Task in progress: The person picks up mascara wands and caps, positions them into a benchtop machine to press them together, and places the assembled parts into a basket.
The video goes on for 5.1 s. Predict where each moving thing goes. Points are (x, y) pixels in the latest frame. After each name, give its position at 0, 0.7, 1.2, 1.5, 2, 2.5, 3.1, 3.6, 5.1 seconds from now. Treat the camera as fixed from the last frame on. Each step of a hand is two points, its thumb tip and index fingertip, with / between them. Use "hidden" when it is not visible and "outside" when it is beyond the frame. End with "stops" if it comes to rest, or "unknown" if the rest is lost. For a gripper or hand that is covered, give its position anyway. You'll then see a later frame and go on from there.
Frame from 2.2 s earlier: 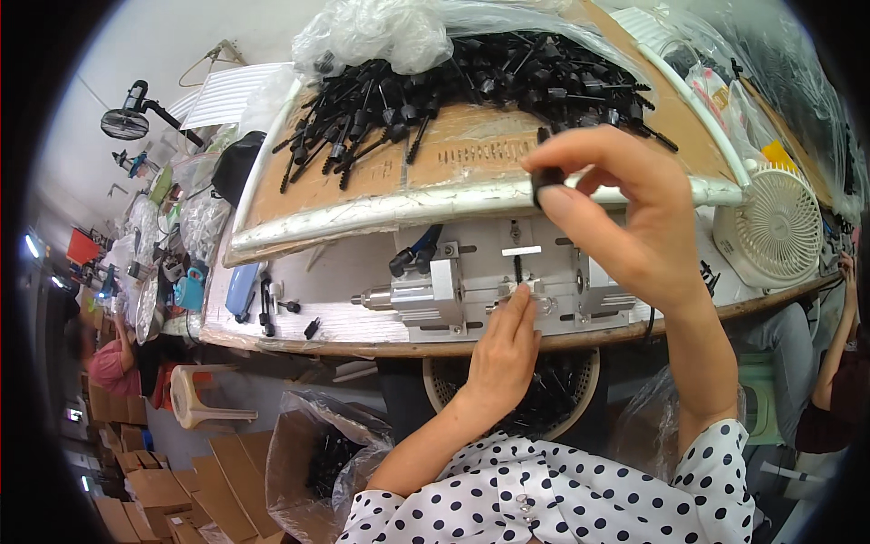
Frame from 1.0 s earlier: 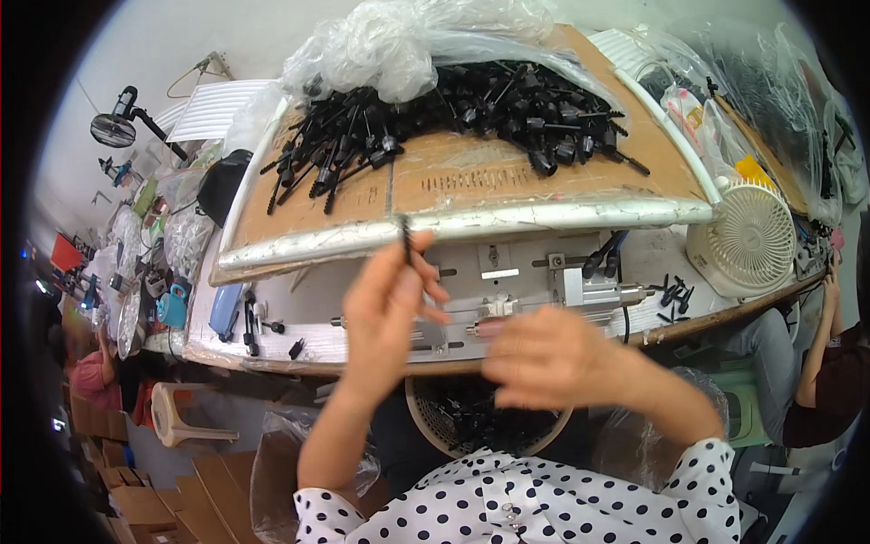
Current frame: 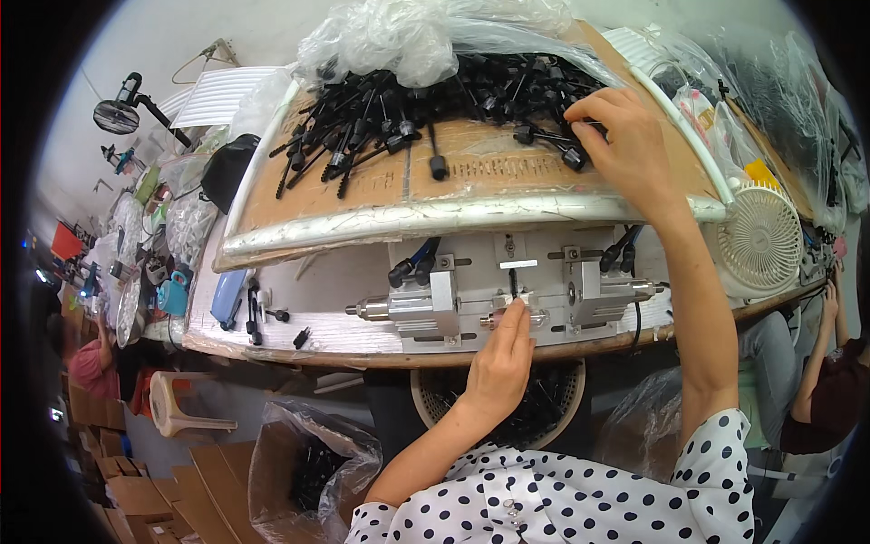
black mascara wand with cap: (559, 146) (555, 198) (512, 290) (511, 288) hidden hidden hidden hidden hidden
black mascara wand with cap: hidden (559, 146) (559, 146) (559, 146) (553, 140) (569, 167) (512, 294) (513, 290) hidden
right hand: (574, 114)/(568, 108) (561, 230)/(553, 202) (519, 342)/(520, 332) (517, 344)/(519, 337) (585, 173)/(570, 162) (598, 176)/(580, 163) (529, 353)/(521, 341) (520, 359)/(515, 344) (519, 341)/(517, 330)

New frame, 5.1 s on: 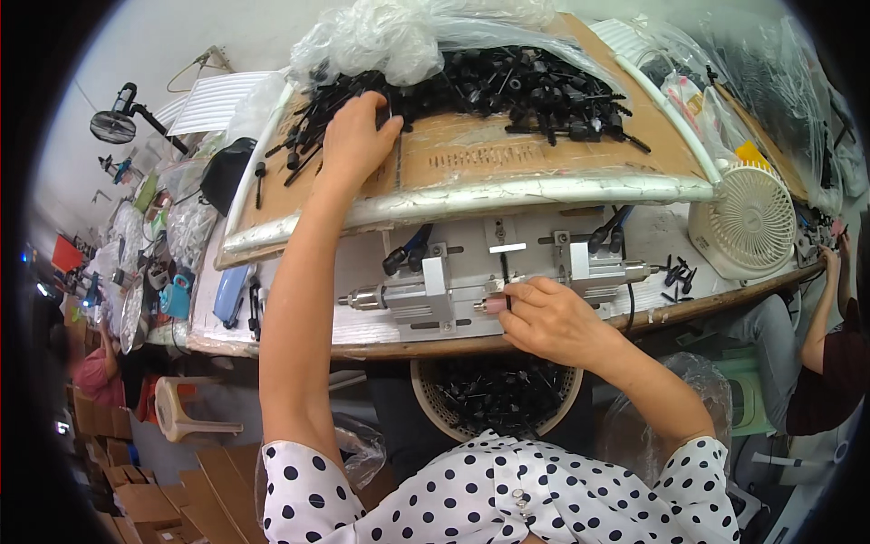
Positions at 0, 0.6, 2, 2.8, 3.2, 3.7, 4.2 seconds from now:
black mascara wand with cap: hidden (392, 174) (406, 113) (505, 271) (515, 291) hidden hidden
black mascara wand with cap: hidden (419, 154) (475, 141) (475, 141) (475, 141) (475, 206) (474, 275)
black mascara wand with cap: (544, 129) (544, 129) (501, 271) hidden hidden hidden hidden
black mascara wand with cap: hidden hidden (548, 129) (552, 146) (585, 288) (504, 271) hidden
left hand: (395, 117)/(381, 104) (378, 151)/(385, 142) (406, 154)/(406, 124) (520, 329)/(518, 305) (534, 358)/(525, 330) (477, 141)/(462, 134) (486, 325)/(484, 310)
right hand: (513, 326)/(511, 316) (575, 228)/(579, 209) (510, 328)/(507, 319) (580, 168)/(572, 155) (588, 351)/(596, 305) (509, 328)/(509, 322) (535, 332)/(547, 306)

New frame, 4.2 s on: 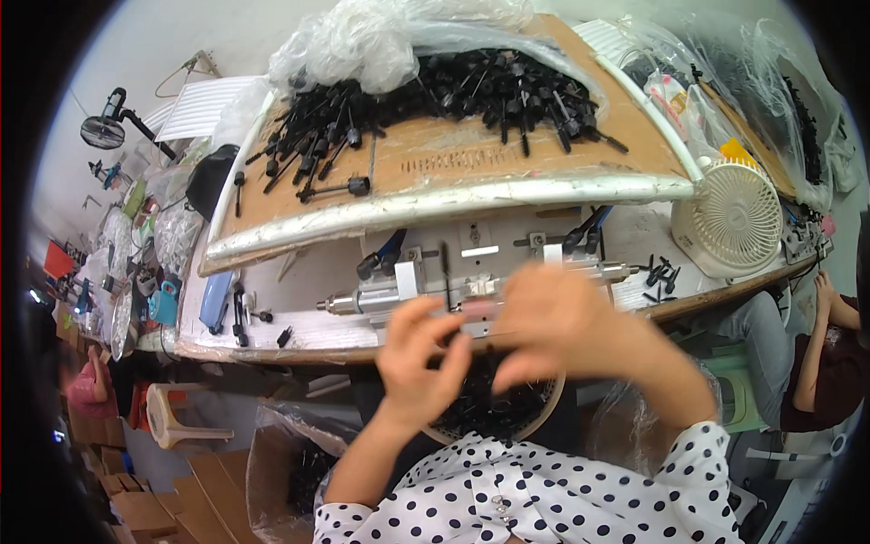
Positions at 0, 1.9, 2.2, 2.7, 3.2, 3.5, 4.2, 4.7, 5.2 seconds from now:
black mascara wand with cap: (337, 189) (475, 306) (481, 274) (489, 313) hidden hidden hidden hidden hidden
black mascara wand with cap: hidden hidden (599, 133) (594, 138) (481, 286) (482, 274) hidden hidden hidden
black mascara wand with cap: hidden hidden hidden hidden hidden hidden (484, 271) (490, 303) hidden
black mascara wand with cap: hidden hidden hidden hidden hidden hidden (552, 135) (518, 289) (482, 275)
left hand: (460, 329)/(457, 313) (484, 345)/(474, 323) (502, 330)/(495, 308) (512, 371)/(497, 339) (374, 125)/(364, 126) (360, 144)/(356, 143) (500, 330)/(496, 314) (502, 367)/(494, 345) (327, 140)/(317, 139)
right hand: (509, 335)/(521, 309) (584, 195)/(581, 181) (631, 140)/(626, 134) (599, 129)/(613, 129) (496, 351)/(489, 338) (493, 331)/(485, 322) (566, 142)/(561, 124) (537, 336)/(524, 310) (492, 330)/(486, 318)

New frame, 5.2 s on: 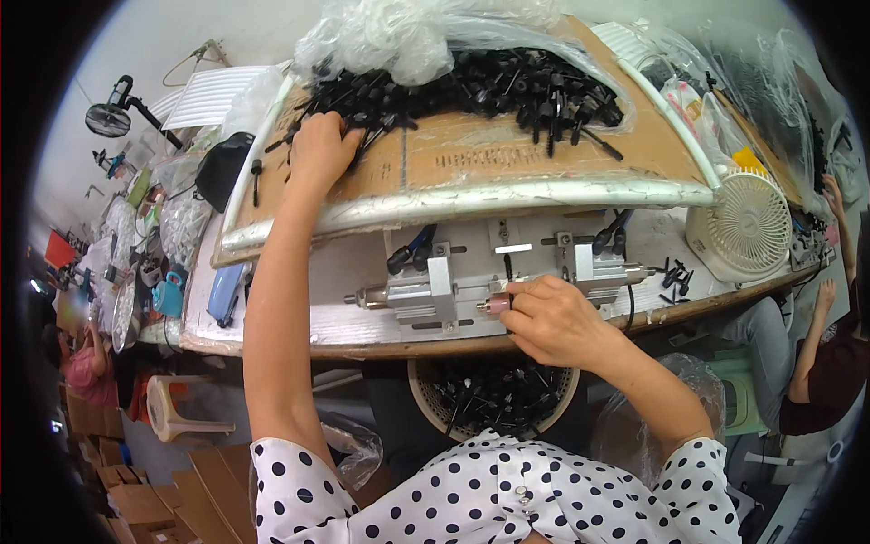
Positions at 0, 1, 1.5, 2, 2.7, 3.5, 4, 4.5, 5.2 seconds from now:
black mascara wand with cap: hidden (496, 292) (506, 278) (507, 272) hidden hidden hidden hidden hidden
black mascara wand with cap: (598, 140) (606, 149) (600, 134) (616, 177) (644, 289) (509, 297) hidden hidden hidden
black mascara wand with cap: hidden hidden hidden hidden hidden hidden (513, 292) (505, 271) hidden
black mascara wand with cap: hidden hidden hidden hidden (603, 149) (603, 149) (584, 141) (622, 220) (512, 280)
left hand: (351, 130)/(340, 129) (498, 347)/(514, 330) (507, 334)/(520, 316) (504, 340)/(518, 307) (511, 384)/(511, 347) (340, 206)/(340, 185) (496, 327)/(500, 304) (517, 333)/(515, 298) (399, 161)/(388, 154)
right hand: (517, 328)/(511, 315) (616, 146)/(616, 146) (610, 151)/(611, 131) (607, 143)/(616, 144) (661, 307)/(633, 267) (511, 372)/(513, 345) (597, 148)/(598, 138) (610, 256)/(616, 221) (530, 359)/(526, 339)

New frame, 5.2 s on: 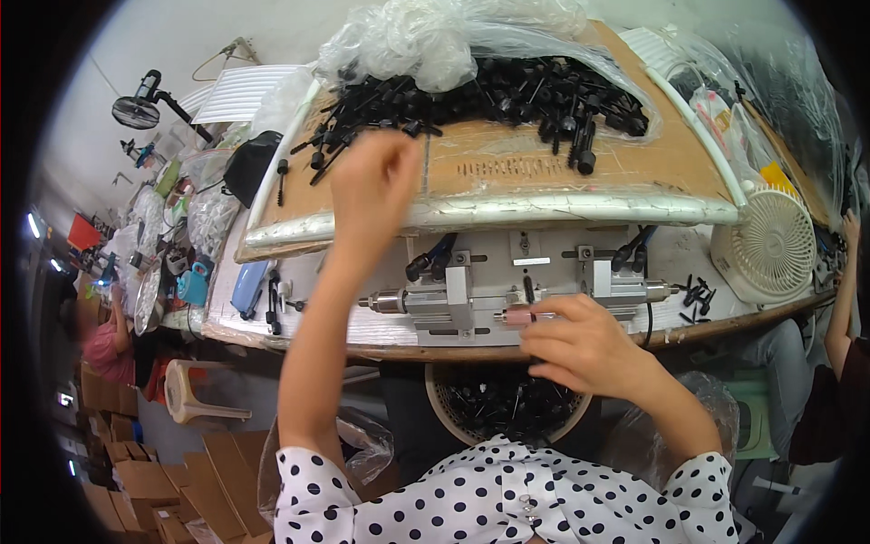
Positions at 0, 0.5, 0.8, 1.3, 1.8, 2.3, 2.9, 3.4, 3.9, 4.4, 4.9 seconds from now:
black mascara wand with cap: hidden (385, 102) (521, 306) (527, 281) hidden hidden hidden hidden hidden hidden hidden
black mascara wand with cap: (587, 147) (587, 147) (587, 147) (595, 166) (550, 306) (528, 282) hidden hidden hidden hidden hidden
black mascara wand with cap: hidden hidden hidden hidden hidden (349, 133) (524, 291) (526, 284) (526, 281) hidden hidden
black mascara wand with cap: hidden hidden hidden hidden hidden hidden hidden (607, 134) (586, 216) (553, 311) (527, 285)
left hand: (422, 168)/(411, 160) (388, 130)/(383, 105) (505, 361)/(517, 337) (534, 348)/(535, 314) (471, 301)/(464, 292) (357, 140)/(351, 137) (537, 335)/(531, 315) (543, 343)/(537, 308) (544, 343)/(537, 315) (450, 205)/(438, 193) (389, 155)/(391, 150)
right hand: (542, 372)/(540, 352) (526, 345)/(522, 330) (574, 272)/(576, 230) (589, 193)/(597, 170) (566, 373)/(567, 344) (532, 339)/(531, 331) (594, 120)/(587, 117) (596, 138)/(596, 99) (600, 137)/(594, 110) (555, 369)/(555, 341) (529, 341)/(528, 327)

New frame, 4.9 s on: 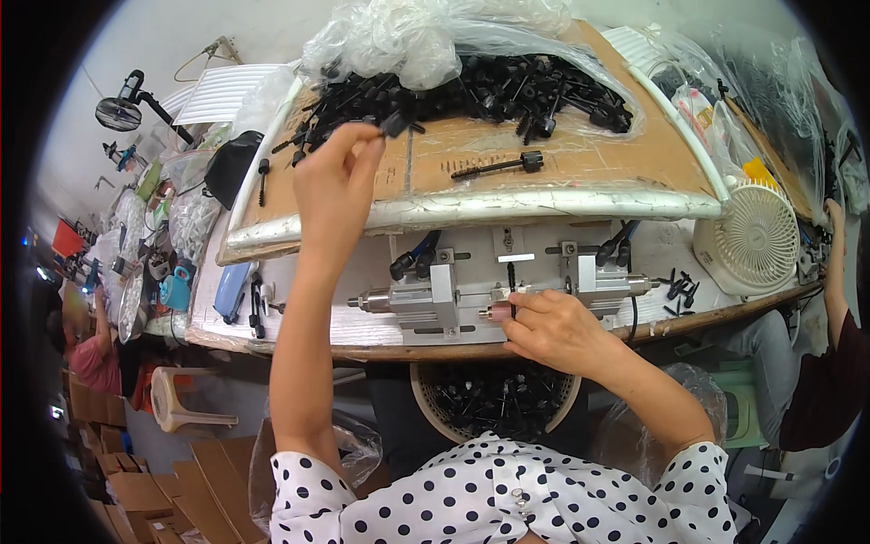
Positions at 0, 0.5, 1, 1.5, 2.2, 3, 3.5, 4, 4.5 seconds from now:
black mascara wand with cap: (500, 166) (491, 168) (506, 144) (580, 292) (513, 276) hidden hidden hidden hidden
black mascara wand with cap: (386, 129) (493, 305) (509, 278) (510, 279) hidden hidden hidden hidden hidden
left hand: (372, 153)/(374, 148) (496, 342)/(500, 326) (523, 341)/(522, 309) (521, 342)/(522, 306) (464, 427)/(462, 410) outside outside (414, 393)/(413, 384) (419, 389)/(409, 381)
right hand: (515, 338)/(513, 324) (525, 177)/(520, 172) (532, 173)/(521, 163) (574, 361)/(586, 312) (510, 344)/(518, 328) (501, 431)/(507, 422) (511, 429)/(514, 423) (579, 418)/(591, 399) (555, 425)/(572, 402)

